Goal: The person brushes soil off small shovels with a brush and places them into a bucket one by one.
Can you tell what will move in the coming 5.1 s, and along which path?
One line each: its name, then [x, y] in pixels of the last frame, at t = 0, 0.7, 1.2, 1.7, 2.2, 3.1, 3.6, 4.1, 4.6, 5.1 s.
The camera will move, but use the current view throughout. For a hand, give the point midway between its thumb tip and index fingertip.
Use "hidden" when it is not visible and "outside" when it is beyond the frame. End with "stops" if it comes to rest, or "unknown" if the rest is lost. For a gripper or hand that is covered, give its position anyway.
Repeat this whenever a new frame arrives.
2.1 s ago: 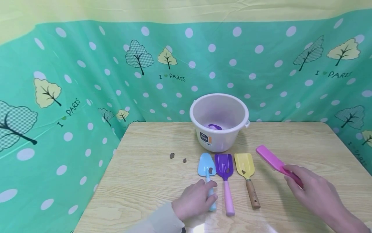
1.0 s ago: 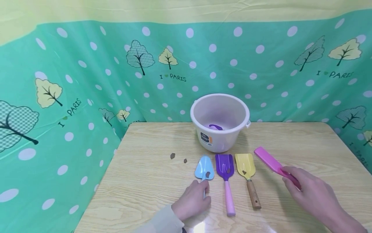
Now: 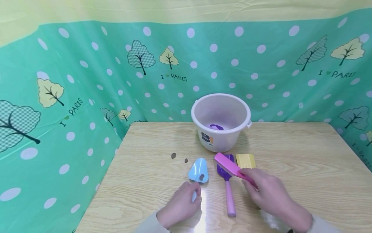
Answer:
pink brush: [235, 170] [215, 175] [208, 178] [203, 182] [207, 175] [207, 169] [200, 184] [204, 174] [207, 169] [213, 164]
light blue shovel: [197, 181] [193, 181] [191, 182] [189, 184] [190, 184] [188, 185] [187, 187] [188, 187] [189, 190] [188, 187]
left hand: [197, 200] [191, 194] [187, 194] [187, 193] [186, 195] [184, 197] [184, 198] stops
right hand: [241, 179] [220, 183] [212, 185] [207, 189] [209, 183] [209, 177] [204, 191] [206, 181] [208, 176] [214, 172]

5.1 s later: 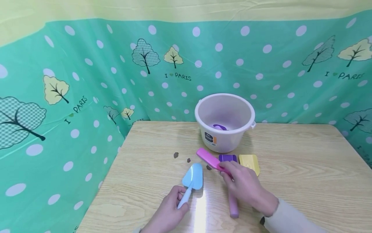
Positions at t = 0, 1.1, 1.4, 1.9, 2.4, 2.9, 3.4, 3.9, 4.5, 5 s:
pink brush: [216, 164] [222, 166] [221, 167] [218, 169] [210, 177] [208, 178] [214, 173] [219, 170] [205, 181] [211, 177]
right hand: [218, 172] [226, 175] [225, 176] [222, 178] [214, 186] [211, 187] [216, 181] [220, 178] [210, 191] [213, 186]

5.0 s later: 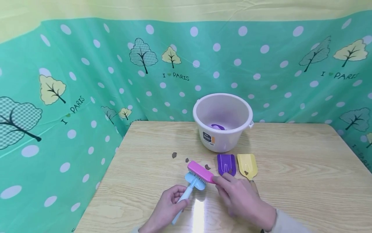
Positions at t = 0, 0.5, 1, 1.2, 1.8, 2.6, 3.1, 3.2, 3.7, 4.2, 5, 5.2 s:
pink brush: [209, 177] [214, 172] [222, 169] [226, 168] [242, 168] [260, 171] [270, 173] [271, 173] [275, 173] stops
light blue shovel: [191, 186] [191, 186] [189, 183] [187, 181] [179, 169] [186, 132] [203, 124] [204, 123] [213, 120] [221, 124] [224, 127] [225, 127]
left hand: [188, 199] [187, 200] [185, 194] [183, 190] [175, 177] [178, 142] [196, 127] [199, 126] [208, 122] [214, 125] [217, 124] [218, 125]
right hand: [212, 186] [217, 180] [225, 178] [229, 176] [247, 178] [266, 182] [276, 183] [277, 183] [281, 183] stops

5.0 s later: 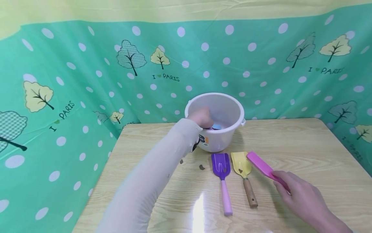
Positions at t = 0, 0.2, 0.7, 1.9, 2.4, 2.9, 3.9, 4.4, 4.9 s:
left hand: [208, 124] [209, 124] [204, 118] [197, 154] [210, 180] [223, 193] [232, 197] [225, 201] [220, 199]

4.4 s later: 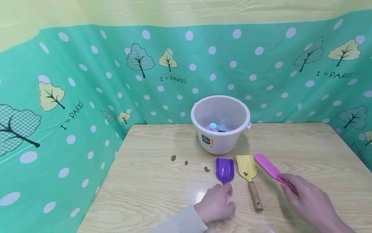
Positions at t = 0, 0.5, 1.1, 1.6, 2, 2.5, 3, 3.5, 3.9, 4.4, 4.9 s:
pink brush: [275, 173] [274, 173] [271, 172] [262, 172] [248, 173] [232, 180] [226, 188] [231, 181] [232, 177] [224, 183] [223, 187]
purple shovel with pink handle: [226, 183] [224, 181] [223, 183] [218, 183] [213, 184] [209, 186] [207, 189] [206, 191] stops
left hand: [230, 204] [226, 201] [221, 194] [215, 194] [211, 195] [205, 197] [203, 200] [202, 203] stops
right hand: [282, 184] [281, 184] [278, 183] [268, 183] [254, 183] [238, 191] [233, 198] [235, 191] [237, 186] [229, 193] [229, 198]

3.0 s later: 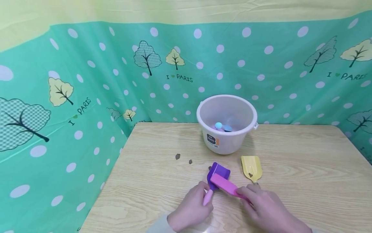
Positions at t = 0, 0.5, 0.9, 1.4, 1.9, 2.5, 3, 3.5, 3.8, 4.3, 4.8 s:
pink brush: [231, 188] [236, 182] [238, 178] [229, 183] [228, 188] [233, 180] [237, 174] [225, 189] [232, 182] [239, 175] [246, 169]
right hand: [238, 199] [240, 192] [242, 187] [235, 194] [233, 198] [237, 190] [241, 184] [232, 199] [236, 193] [243, 185] [252, 179]

